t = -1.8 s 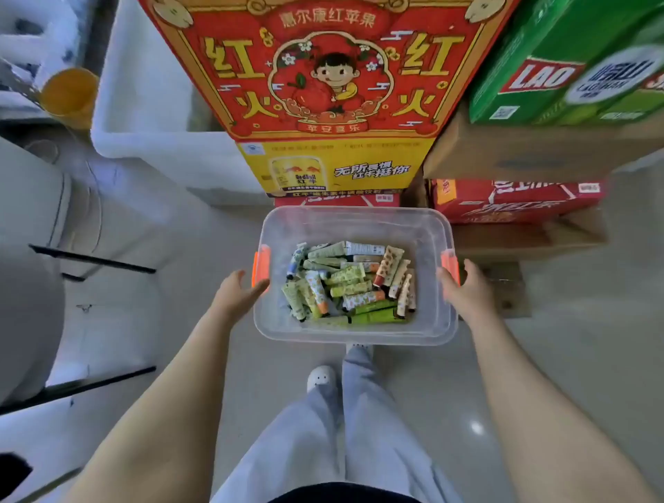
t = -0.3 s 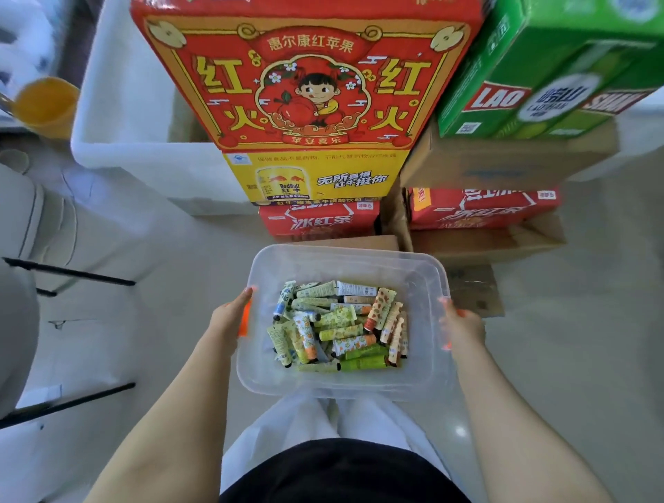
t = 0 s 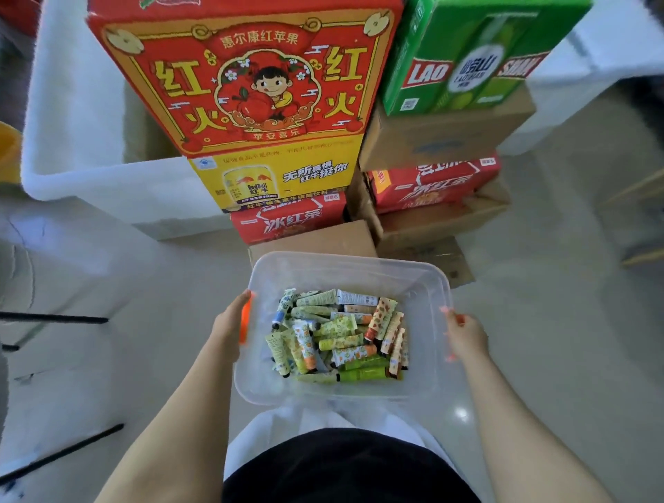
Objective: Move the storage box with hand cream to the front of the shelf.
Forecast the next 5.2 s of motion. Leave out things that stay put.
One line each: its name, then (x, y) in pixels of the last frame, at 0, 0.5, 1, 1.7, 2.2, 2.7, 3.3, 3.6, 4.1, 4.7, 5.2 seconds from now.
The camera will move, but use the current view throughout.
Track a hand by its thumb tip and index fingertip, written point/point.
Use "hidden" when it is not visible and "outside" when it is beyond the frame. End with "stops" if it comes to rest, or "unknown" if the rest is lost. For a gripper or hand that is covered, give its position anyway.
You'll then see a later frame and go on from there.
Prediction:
clear storage box with orange latches: (344, 328) (450, 362) (631, 354) outside outside outside outside outside outside outside outside
left hand: (255, 289)/(258, 306) (373, 284)/(369, 302) (561, 266)/(535, 276) outside/(636, 179) outside outside outside outside outside outside outside
right hand: (444, 308)/(446, 327) (574, 374)/(561, 397) outside outside outside outside outside outside outside outside outside

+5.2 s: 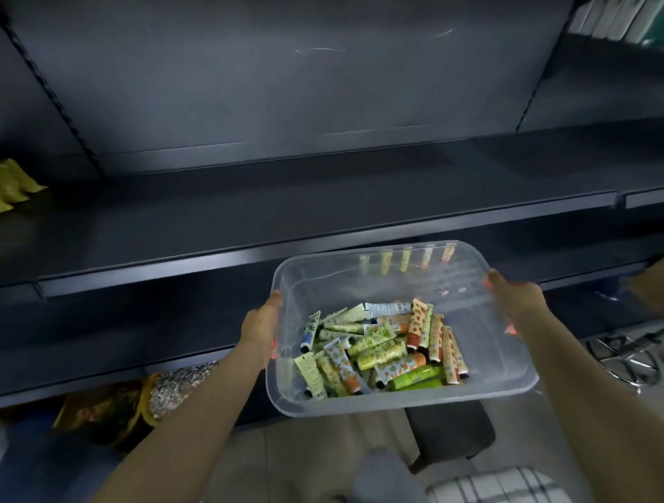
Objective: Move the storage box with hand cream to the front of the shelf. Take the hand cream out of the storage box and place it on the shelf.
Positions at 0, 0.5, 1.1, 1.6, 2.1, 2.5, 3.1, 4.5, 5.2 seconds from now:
clear storage box with orange latches: (394, 330) (373, 323) (387, 318) (438, 330) (462, 370) (446, 389) (439, 394) (433, 388) (433, 388)
green fruit-print hand cream tube: (372, 338) (372, 338) (372, 338) (372, 338) (372, 338) (372, 338) (372, 338) (372, 338) (423, 392)
strawberry-print hand cream tube: (416, 324) (416, 324) (416, 324) (416, 324) (416, 324) (416, 324) (416, 324) (416, 324) (448, 379)
left hand: (278, 291)/(279, 307) (262, 269)/(260, 289) (284, 266)/(290, 289) (357, 295)/(361, 314) (386, 353)/(398, 369) (384, 377)/(391, 395) (378, 385)/(385, 403) (432, 389)/(421, 380) (427, 389)/(426, 393)
right hand: (489, 271)/(495, 294) (463, 264)/(473, 291) (474, 265)/(476, 285) (509, 282)/(514, 300) (513, 320)/(522, 333) (493, 350)/(499, 363) (488, 350)/(491, 364) (464, 366)/(462, 361) (449, 375)/(446, 366)

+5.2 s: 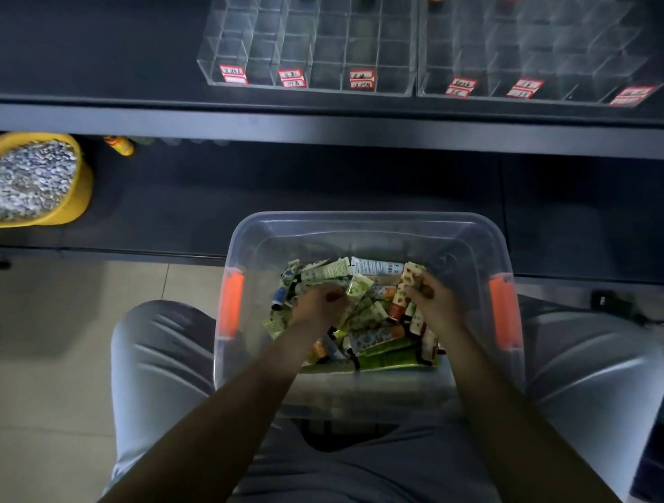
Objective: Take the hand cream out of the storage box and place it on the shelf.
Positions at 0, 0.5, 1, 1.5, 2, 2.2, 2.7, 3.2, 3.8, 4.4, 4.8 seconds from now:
green fruit-print hand cream tube: (353, 296) (352, 289) (351, 266) (387, 190) outside outside outside outside outside outside outside
strawberry-print hand cream tube: (405, 291) (406, 281) (424, 253) (486, 171) outside outside outside outside outside outside outside
left hand: (353, 297)/(347, 303) (359, 291)/(344, 298) (354, 275)/(350, 260) (384, 205)/(381, 178) outside outside outside outside outside (358, 189)/(353, 132) (333, 310)/(328, 269)
right hand: (407, 288)/(412, 271) (404, 277)/(412, 271) (431, 267)/(440, 249) (513, 198)/(531, 166) outside outside outside outside outside (427, 207)/(458, 151) (397, 317)/(405, 288)

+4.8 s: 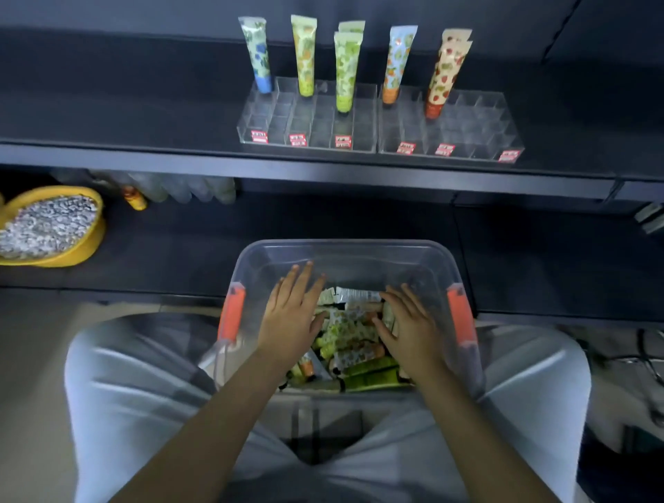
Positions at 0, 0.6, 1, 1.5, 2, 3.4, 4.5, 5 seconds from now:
yellow pineapple-print hand cream tube: (350, 337) (350, 337) (349, 338) (349, 335) (332, 329) (321, 184) (299, 64) (301, 71)
blue orange-print hand cream tube: (359, 356) (359, 356) (359, 353) (359, 355) (361, 358) (394, 163) (405, 66) (395, 75)
left hand: (322, 317)/(318, 280) (329, 345)/(328, 315) (342, 336)/(340, 324) (349, 329)/(345, 323) (331, 322)/(329, 316) (318, 194)/(320, 180) (294, 70)/(290, 55) (296, 73)/(295, 63)
right hand: (375, 318)/(381, 297) (370, 339)/(378, 317) (374, 342)/(381, 333) (374, 347)/(373, 341) (372, 351)/(373, 344) (384, 193)/(385, 177) (397, 89)/(406, 75) (396, 95)/(402, 80)

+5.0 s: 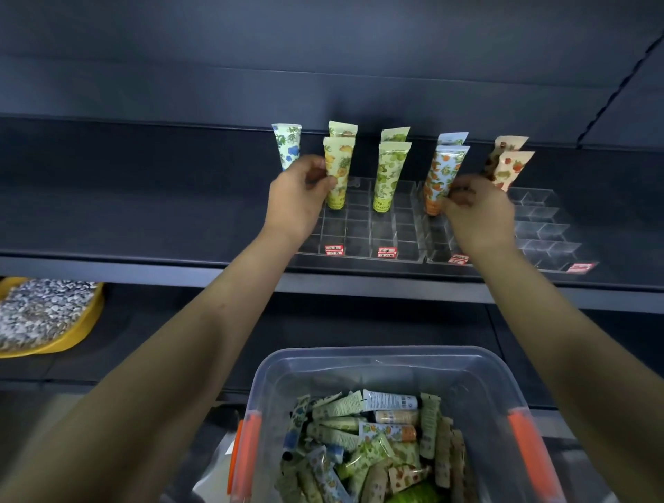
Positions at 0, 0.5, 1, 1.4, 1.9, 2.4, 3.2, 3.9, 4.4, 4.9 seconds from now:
blue orange-print hand cream tube: (442, 179) (446, 180) (446, 182) (451, 201) stops
blue orange-print hand cream tube: (327, 478) (327, 478) (327, 478) (327, 478) (327, 478) (327, 478) (328, 484) (318, 437) (312, 436) (325, 380)
green fruit-print hand cream tube: (366, 456) (366, 456) (366, 456) (366, 456) (366, 456) (366, 456) (366, 448) (388, 432) (400, 409) (407, 356)
left hand: (333, 178)/(332, 168) (331, 181)/(329, 168) (318, 183)/(311, 170) (348, 247)/(329, 225) (344, 442)/(334, 415) (333, 473)/(322, 440) (329, 466)/(313, 441) (323, 426)/(312, 414) (309, 430)/(306, 420) (323, 373)/(319, 370)
right hand: (443, 199)/(448, 182) (445, 200)/(450, 182) (445, 199)/(453, 181) (450, 246)/(461, 216) (430, 454)/(433, 419) (421, 472)/(422, 440) (379, 452)/(381, 430) (402, 432)/(400, 424) (424, 409)/(418, 400) (425, 345)/(418, 336)

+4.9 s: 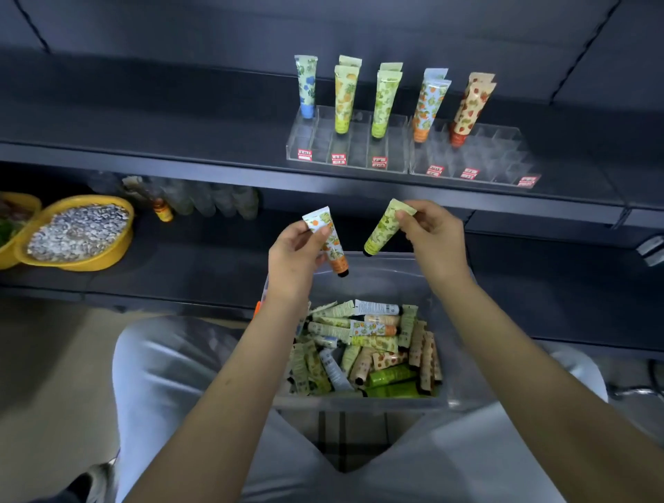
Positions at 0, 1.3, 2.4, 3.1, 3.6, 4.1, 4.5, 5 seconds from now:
blue orange-print hand cream tube: (328, 241) (344, 185) (357, 178) (467, 126) (442, 113) (431, 120) (434, 119) (438, 116)
green fruit-print hand cream tube: (388, 227) (387, 114) stops
left hand: (327, 229)/(324, 227) (343, 177)/(342, 170) (355, 188)/(353, 173) (396, 182)/(391, 145) (390, 189)/(390, 150) (392, 189)/(390, 149) (392, 187)/(391, 148) (379, 189)/(381, 148)
right hand: (401, 214)/(397, 207) (390, 93)/(396, 91) (405, 110)/(406, 106) (481, 116)/(482, 104) (455, 100)/(454, 92) (438, 105)/(441, 102) (445, 102)/(450, 94) (451, 134)/(456, 110)

